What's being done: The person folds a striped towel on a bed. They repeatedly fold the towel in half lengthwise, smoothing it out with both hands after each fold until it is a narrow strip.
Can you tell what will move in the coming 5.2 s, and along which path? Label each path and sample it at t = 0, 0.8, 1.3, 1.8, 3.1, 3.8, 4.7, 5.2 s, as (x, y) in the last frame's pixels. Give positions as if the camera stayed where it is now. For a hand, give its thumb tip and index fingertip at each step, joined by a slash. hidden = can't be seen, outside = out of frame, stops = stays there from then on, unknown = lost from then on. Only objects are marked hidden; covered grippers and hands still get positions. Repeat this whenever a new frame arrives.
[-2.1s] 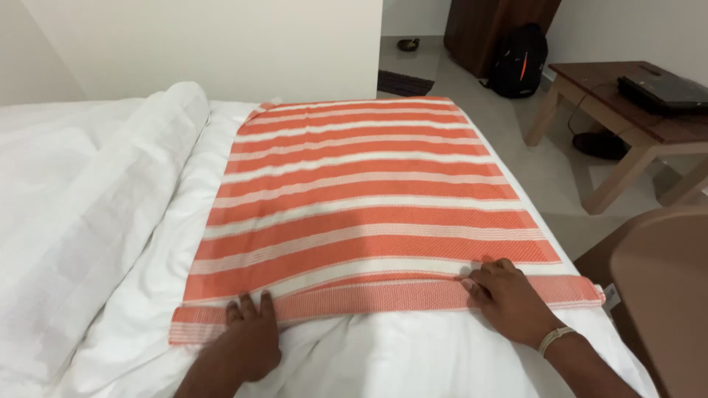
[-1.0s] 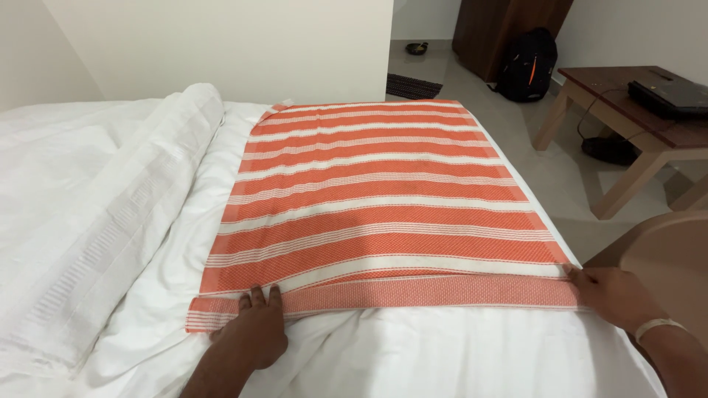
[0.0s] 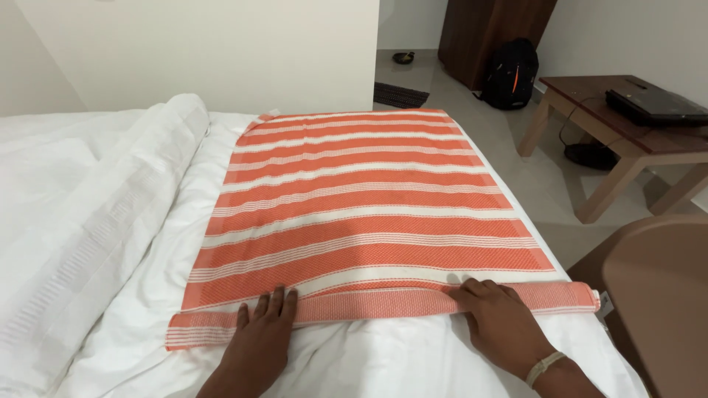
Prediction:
left hand: (274, 334)/(288, 290) (231, 319)/(242, 279) unknown
right hand: (466, 315)/(446, 290) (492, 307)/(473, 282) (513, 334)/(480, 308) (578, 326)/(535, 300) (567, 287)/(563, 295) (571, 269)/(564, 280) (572, 270)/(571, 278) (567, 275)/(562, 281)

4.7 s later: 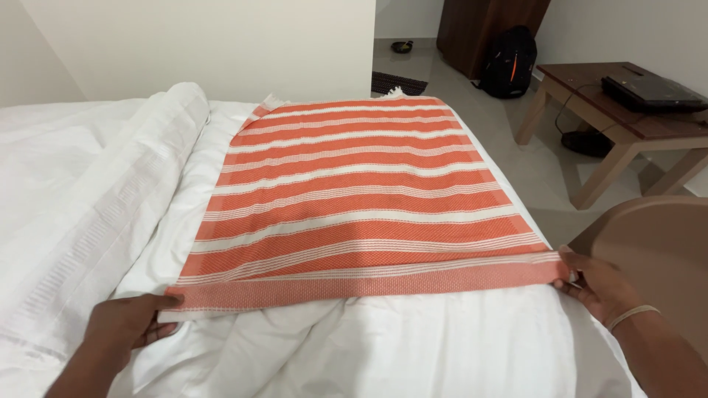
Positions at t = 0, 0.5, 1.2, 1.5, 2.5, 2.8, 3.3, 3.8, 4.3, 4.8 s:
left hand: (175, 302)/(164, 311) (178, 302)/(173, 310) (250, 283)/(235, 257) (321, 321)/(285, 270) (321, 312)/(279, 280) (316, 321)/(275, 289) (316, 326)/(273, 285) (317, 329)/(273, 285) stops
right hand: (563, 251)/(563, 259) (559, 257)/(554, 262) (478, 265)/(486, 241) (327, 328)/(327, 287) (451, 272)/(452, 241) (465, 270)/(461, 246) (447, 254)/(446, 237) (466, 244)/(483, 223) (452, 254)/(452, 237) (413, 263)/(420, 233)

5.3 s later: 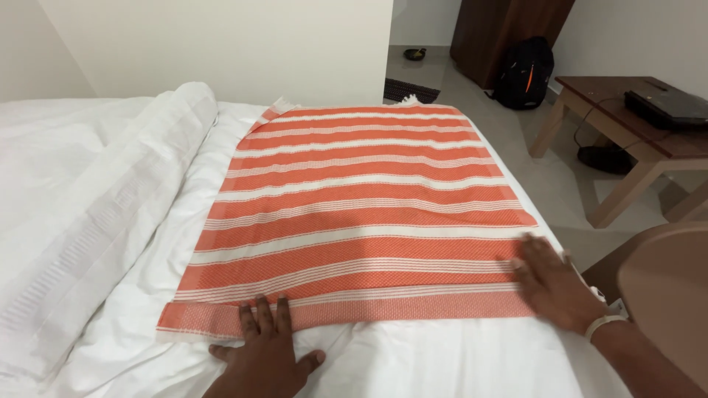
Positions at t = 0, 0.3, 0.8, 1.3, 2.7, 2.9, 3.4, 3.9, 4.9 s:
left hand: (325, 353)/(279, 296) (322, 329)/(278, 296) (333, 336)/(290, 285) (323, 331)/(271, 289) (295, 333)/(306, 294) (290, 333)/(306, 298) (268, 328)/(285, 290) (263, 327)/(281, 289) (260, 343)/(281, 303)
right hand: (515, 267)/(521, 242) (502, 276)/(509, 248) (336, 337)/(345, 287) (529, 300)/(561, 278) (448, 328)/(434, 271) (446, 323)/(431, 289) (450, 314)/(436, 287) (454, 312)/(439, 284) (479, 334)/(456, 303)

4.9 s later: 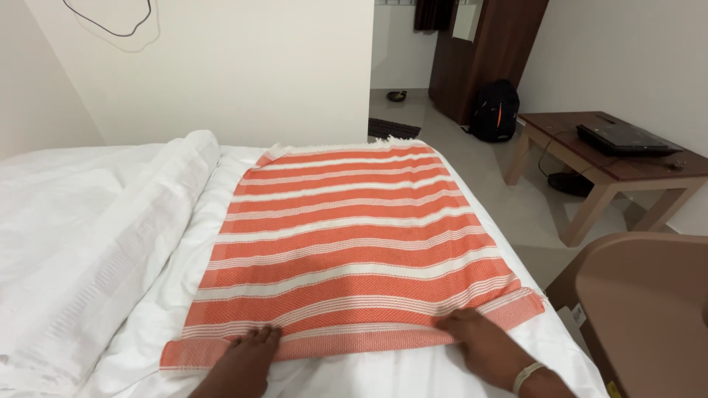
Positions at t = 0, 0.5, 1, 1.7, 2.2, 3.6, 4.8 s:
left hand: (257, 368)/(276, 330) (196, 368)/(211, 335) outside/(216, 397) (186, 354)/(183, 351) (185, 342)/(175, 359) (181, 334)/(175, 350) (338, 361)/(317, 315)
right hand: (454, 347)/(433, 320) (544, 336)/(509, 314) (538, 326)/(520, 317) (538, 321)/(542, 321) (539, 314)/(544, 326) (546, 300)/(551, 309) (364, 354)/(374, 309)

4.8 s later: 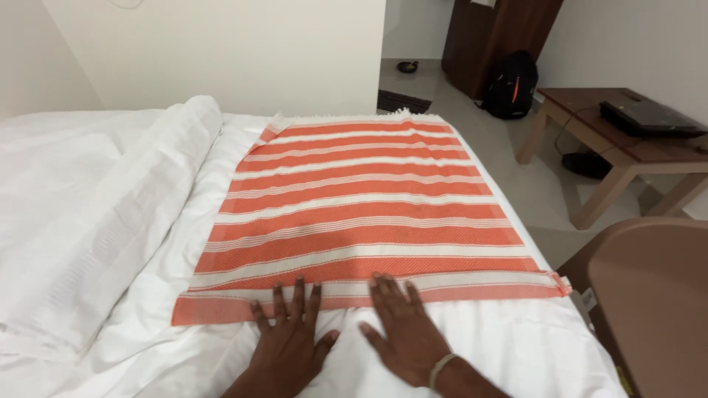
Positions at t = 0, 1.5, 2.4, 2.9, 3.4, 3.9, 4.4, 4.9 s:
left hand: (335, 332)/(314, 286) (288, 312)/(251, 289) (288, 314)/(252, 289) (288, 311)/(252, 288) (289, 321)/(287, 285) (291, 325)/(302, 288) (288, 328)/(300, 290) (266, 325)/(278, 285)
right hand: (362, 326)/(372, 281) (544, 274)/(548, 276) (540, 275)/(539, 285) (564, 276)/(561, 272) (414, 294)/(410, 265) (397, 300)/(407, 267) (464, 273)/(471, 256) (429, 293)/(431, 265)

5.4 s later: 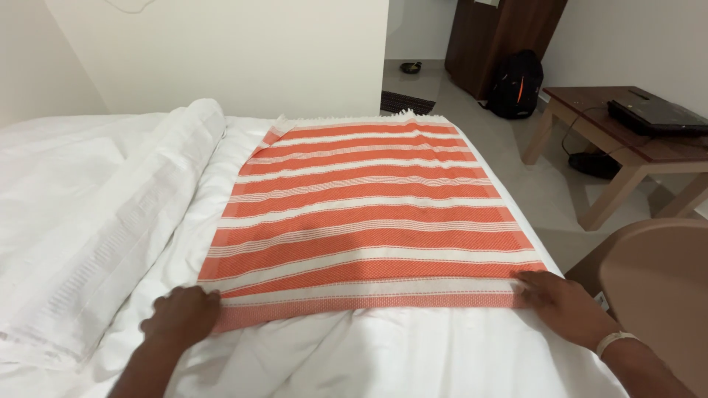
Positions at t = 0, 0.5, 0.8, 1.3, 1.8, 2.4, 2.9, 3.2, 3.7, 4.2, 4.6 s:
left hand: (213, 300)/(206, 305) (193, 279)/(180, 299) (199, 301)/(177, 324) (199, 300)/(195, 283) (356, 325)/(340, 283) (300, 296)/(275, 272) (360, 308)/(342, 264) (364, 317)/(353, 276) (284, 313)/(293, 275) (258, 313)/(271, 278) (231, 327)/(247, 290)
right hand: (519, 294)/(518, 277) (527, 274)/(524, 272) (532, 276)/(541, 274) (518, 270)/(519, 256) (407, 316)/(418, 275) (502, 277)/(525, 259) (416, 296)/(416, 260) (377, 326)/(374, 285) (453, 302)/(437, 268) (472, 319)/(446, 285) (508, 318)/(485, 273)

